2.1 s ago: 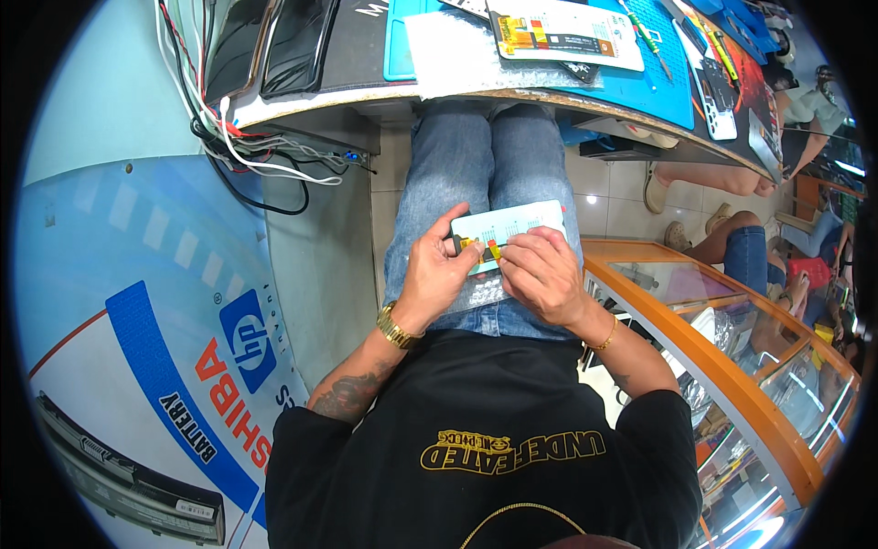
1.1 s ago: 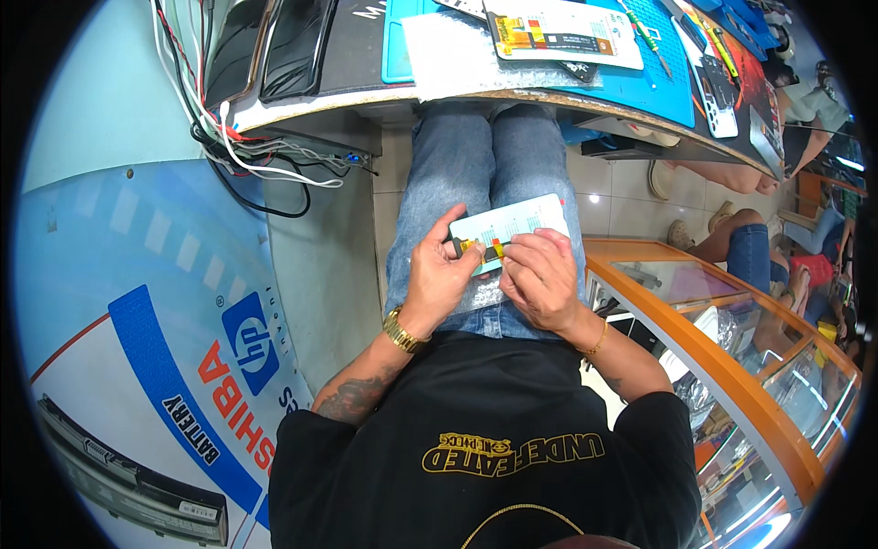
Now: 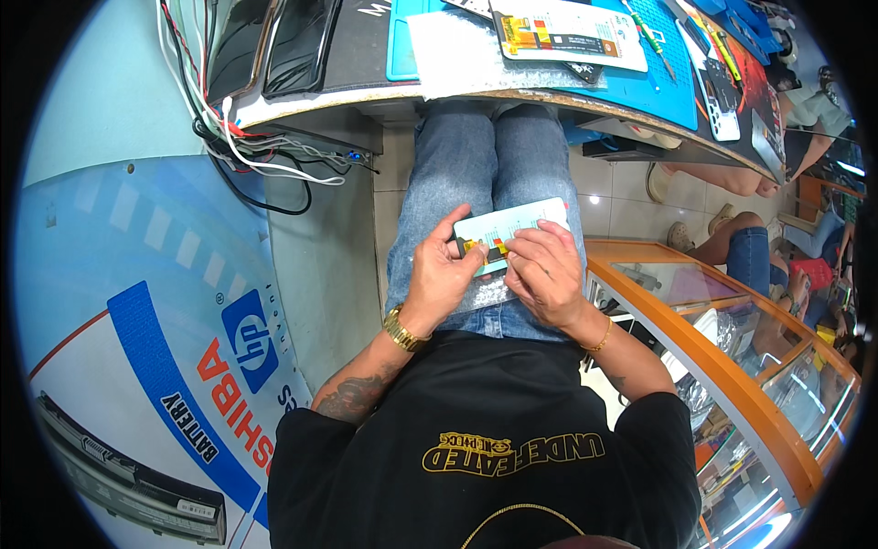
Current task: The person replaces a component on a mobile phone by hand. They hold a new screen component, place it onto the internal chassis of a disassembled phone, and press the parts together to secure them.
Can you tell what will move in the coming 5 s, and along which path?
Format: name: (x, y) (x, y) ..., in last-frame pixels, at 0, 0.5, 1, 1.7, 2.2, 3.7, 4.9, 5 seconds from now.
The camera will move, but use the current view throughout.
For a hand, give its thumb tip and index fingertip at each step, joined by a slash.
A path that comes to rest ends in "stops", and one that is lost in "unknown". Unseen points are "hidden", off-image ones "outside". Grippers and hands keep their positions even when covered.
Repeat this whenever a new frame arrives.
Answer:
phone screen with pale green backing and flex cable: (510, 233) (510, 234) (511, 233) (514, 238) (548, 247) (612, 268) (515, 255) (508, 257)
clear bubble wrap sleeve: (486, 292) (486, 292) (486, 292) (486, 292) (486, 292) (483, 258) (503, 261) (497, 260)
left hand: (484, 246)/(467, 208) (484, 247)/(469, 209) (484, 247)/(469, 209) (482, 248)/(476, 216) (488, 251)/(496, 222) (500, 286)/(504, 221) (507, 279)/(473, 202) (505, 276)/(468, 199)
right hand: (510, 269)/(517, 260) (509, 272)/(515, 268) (507, 273)/(515, 269) (513, 294)/(516, 276) (572, 251)/(563, 235) (645, 274)/(646, 270) (520, 259)/(531, 235) (510, 258)/(522, 235)

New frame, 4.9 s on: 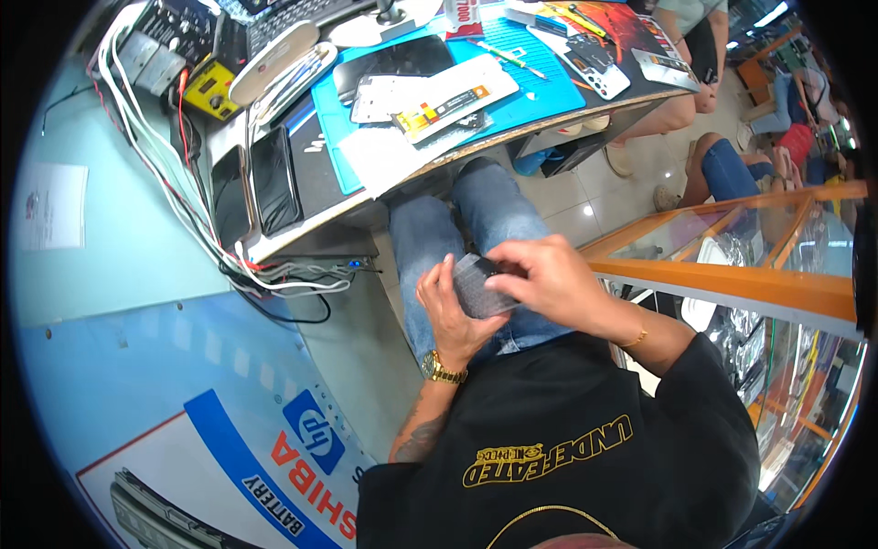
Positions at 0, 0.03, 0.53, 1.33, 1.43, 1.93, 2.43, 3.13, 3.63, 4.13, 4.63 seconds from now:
phone screen with pale green backing and flex cable: (483, 279) (478, 282) (537, 310) (714, 345) (719, 347) hidden hidden hidden hidden hidden hidden
clear bubble wrap sleeve: (480, 288) (475, 289) (527, 308) (714, 345) (719, 347) hidden hidden hidden hidden hidden hidden
left hand: (508, 308)/(450, 258) (506, 306)/(445, 258) (488, 325)/(452, 266) (466, 134)/(448, 75) (464, 139)/(445, 82) (438, 160)/(410, 97) (428, 157)/(418, 123) (428, 151)/(434, 131) stops
right hand: (496, 282)/(498, 261) (488, 285)/(491, 264) (536, 311)/(531, 281) (710, 339)/(714, 336) (677, 347)/(680, 345) (469, 145)/(459, 111) (456, 136)/(443, 121) (449, 124)/(452, 119) stops

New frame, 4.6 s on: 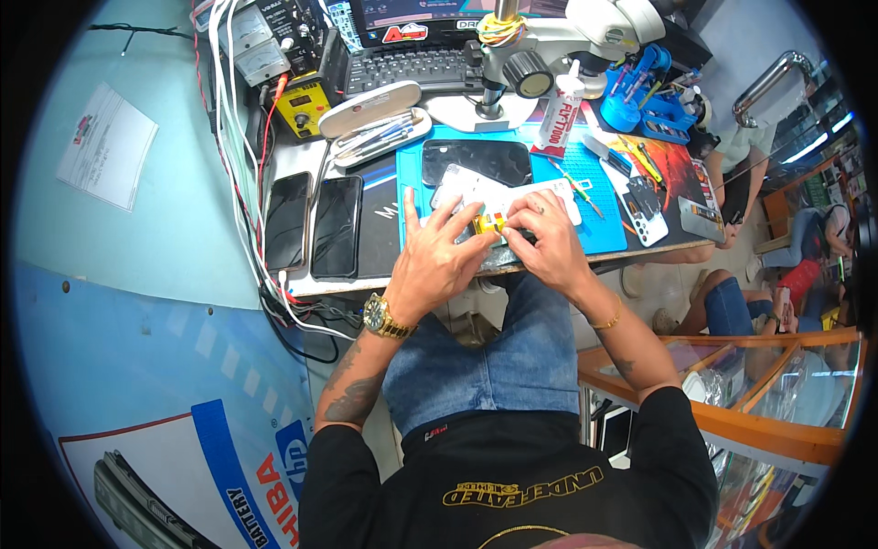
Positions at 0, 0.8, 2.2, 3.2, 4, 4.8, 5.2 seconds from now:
phone screen with pale green backing and flex cable: (521, 210) (527, 214) (528, 208) (509, 179) (489, 216) (612, 280) (614, 253)
disassembled phone chassis: (471, 188) (471, 188) (471, 188) (471, 188) (471, 188) (471, 188) (494, 212)
small strip of yellow tape: (499, 222) (501, 223) (693, 221) stops
left hand: (480, 251)/(495, 234) (502, 279)/(497, 239) (517, 247)/(519, 185) (507, 202)/(494, 171) (429, 236)/(504, 217) (486, 262)/(507, 190) (447, 230)/(465, 171)
right hand: (509, 233)/(519, 232) (512, 234)/(519, 233) (691, 223)/(693, 221) (547, 234)/(550, 200) (531, 269)/(549, 213) (645, 295)/(612, 251) (646, 261)/(610, 234)

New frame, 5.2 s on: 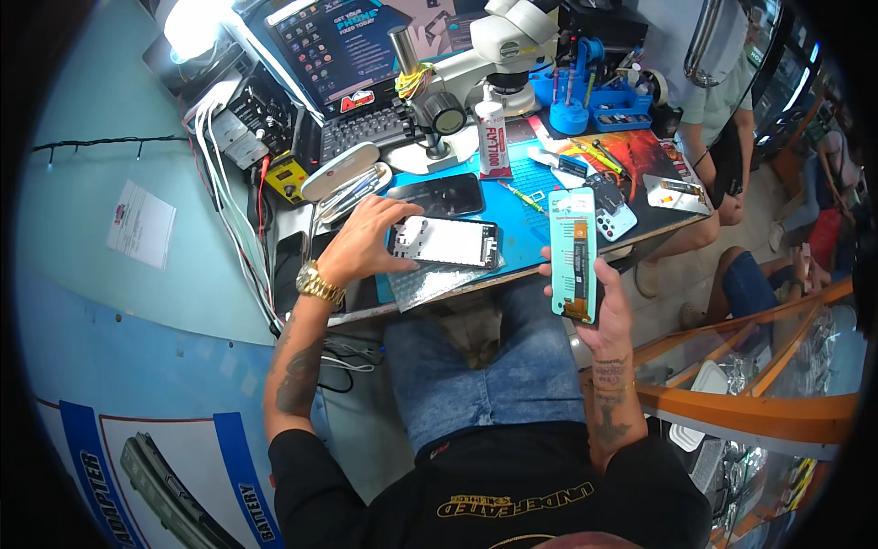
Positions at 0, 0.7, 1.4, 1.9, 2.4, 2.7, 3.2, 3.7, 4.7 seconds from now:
phone screen with pale green backing and flex cable: (573, 255) (551, 217) (535, 259) (514, 238) (507, 240) (501, 247) (495, 260) (495, 260) (516, 247)
disassembled phone chassis: (443, 242) (448, 212) (410, 314) (429, 252) (414, 264) (414, 264) (414, 264) (414, 264) (427, 260)
left hand: (410, 264)/(416, 211) (463, 248)/(446, 163) (415, 318)/(414, 271) (445, 279)/(419, 225) (482, 309)/(478, 268) (496, 322)/(490, 283) (493, 328)/(485, 301) (493, 334)/(490, 313) (440, 284)/(425, 233)
right hand: (600, 256)/(563, 238) (559, 232)/(553, 195) (572, 251)/(525, 235) (553, 235)/(504, 219) (543, 235)/(495, 223) (540, 242)/(488, 231) (534, 252)/(480, 244) (536, 255)/(479, 244) (537, 266)/(519, 226)

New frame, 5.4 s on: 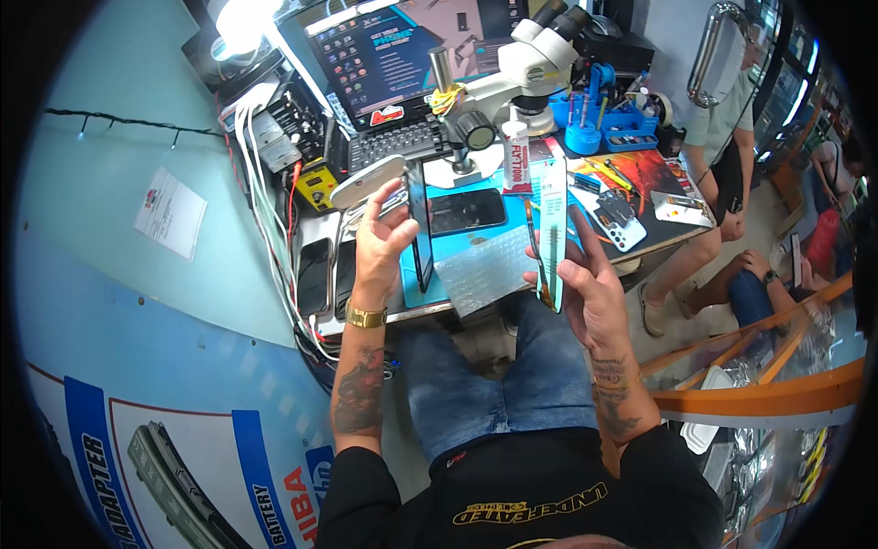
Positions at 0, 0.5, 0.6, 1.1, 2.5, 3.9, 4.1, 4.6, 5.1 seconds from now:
phone screen with pale green backing and flex cable: (549, 233) (524, 244) (531, 243) (558, 241) (553, 247) (522, 262) (507, 274) (549, 259) (550, 270)
disassembled phone chassis: (418, 226) (406, 232) (407, 247) (405, 268) (408, 284) (433, 304) (449, 307) (430, 313) (437, 314)
left hand: (418, 227)/(400, 182) (366, 228)/(408, 200) (369, 242)/(411, 210) (379, 282)/(394, 230) (381, 296)/(397, 248) (432, 330)/(423, 250) (456, 348)/(438, 251) (421, 340)/(408, 256) (432, 345)/(407, 264)
right hand: (561, 265)/(569, 211) (526, 277)/(552, 206) (533, 286)/(565, 203) (552, 303)/(595, 195) (550, 303)/(586, 203) (528, 327)/(558, 210) (520, 343)/(547, 211) (527, 359)/(577, 207) (526, 364)/(584, 214)

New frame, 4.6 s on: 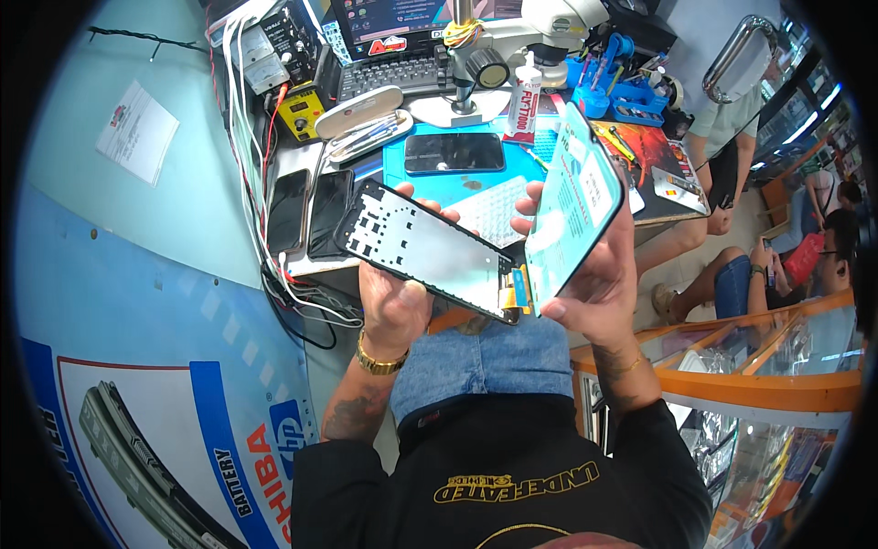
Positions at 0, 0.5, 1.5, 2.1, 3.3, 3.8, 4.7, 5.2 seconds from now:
phone screen with pale green backing and flex cable: (571, 206) (570, 217) (489, 221) (446, 247) (416, 246) (416, 241) (430, 239) (448, 255)
disassembled phone chassis: (428, 251) (433, 254) (440, 259) (443, 259) (413, 252) (414, 248) (430, 246) (447, 264)
left hand: (417, 281)/(404, 187) (425, 289)/(402, 195) (453, 307)/(415, 192) (454, 287)/(431, 199) (362, 239)/(400, 196) (374, 240)/(407, 194) (408, 247)/(366, 205) (395, 270)/(382, 259)
right hand: (536, 313)/(603, 158) (532, 319)/(612, 166) (513, 322)/(557, 170) (487, 327)/(489, 204) (478, 291)/(466, 271) (469, 296)/(465, 276) (507, 254)/(497, 238) (520, 252)/(515, 235)

